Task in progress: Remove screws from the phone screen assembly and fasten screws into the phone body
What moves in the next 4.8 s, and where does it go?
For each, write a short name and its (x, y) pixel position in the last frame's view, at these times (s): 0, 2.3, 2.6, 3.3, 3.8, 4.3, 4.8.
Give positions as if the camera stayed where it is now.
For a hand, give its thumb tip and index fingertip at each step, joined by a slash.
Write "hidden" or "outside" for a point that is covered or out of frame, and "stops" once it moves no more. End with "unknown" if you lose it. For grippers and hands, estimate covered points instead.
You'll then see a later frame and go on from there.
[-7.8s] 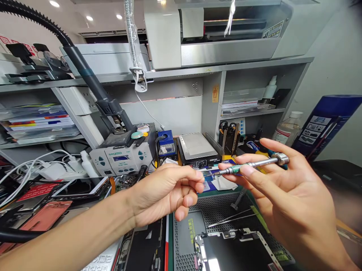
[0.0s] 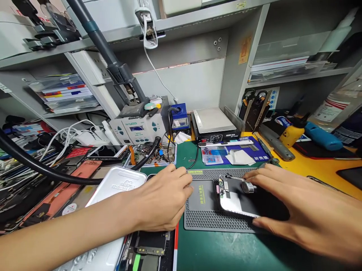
black phone screen assembly: (252, 199) (242, 208) (250, 220) (271, 244) (292, 270) (298, 269) (302, 253)
silver screwdriver with green band: (247, 187) (234, 199) (244, 212) (272, 243) outside outside (315, 248)
metal tweezers: (239, 195) (239, 195) (239, 195) (239, 195) (252, 191) (246, 191) hidden
left hand: (184, 199)/(186, 201) (156, 175)/(151, 181) (160, 177)/(151, 185) (163, 187)/(155, 194) (239, 207)/(236, 211) (237, 210)/(231, 212) (249, 153)/(239, 149)
right hand: (260, 216)/(245, 182) (251, 225)/(233, 194) (256, 240)/(234, 206) unknown

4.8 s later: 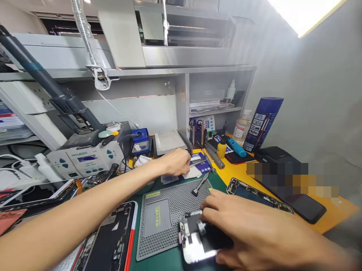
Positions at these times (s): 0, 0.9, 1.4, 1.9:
black phone screen assembly: (208, 236) (187, 223) stops
silver screwdriver with green band: (202, 227) (176, 182) (166, 178) hidden
left hand: (194, 167)/(188, 165) (145, 197)/(142, 205) (128, 198)/(123, 213) (122, 202)/(117, 217)
right hand: (223, 257)/(211, 235) (180, 190)/(179, 183) unknown

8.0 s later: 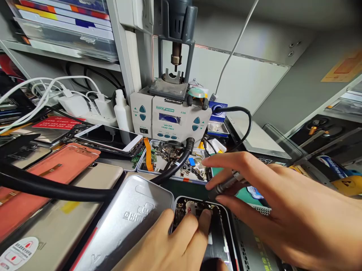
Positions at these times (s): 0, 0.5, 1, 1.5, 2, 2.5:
silver screwdriver with orange tip: hidden hidden (223, 189) (230, 186) (234, 185) (230, 184)

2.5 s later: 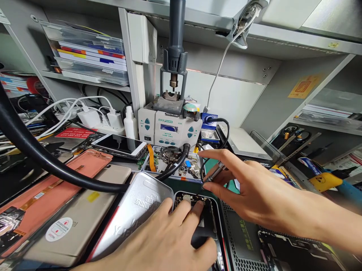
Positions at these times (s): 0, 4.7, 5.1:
black phone screen assembly: (299, 254) outside outside
left hand: (202, 252)/(199, 248) outside/(253, 260) outside
right hand: (214, 188)/(201, 163) outside/(315, 256) outside/(353, 264)

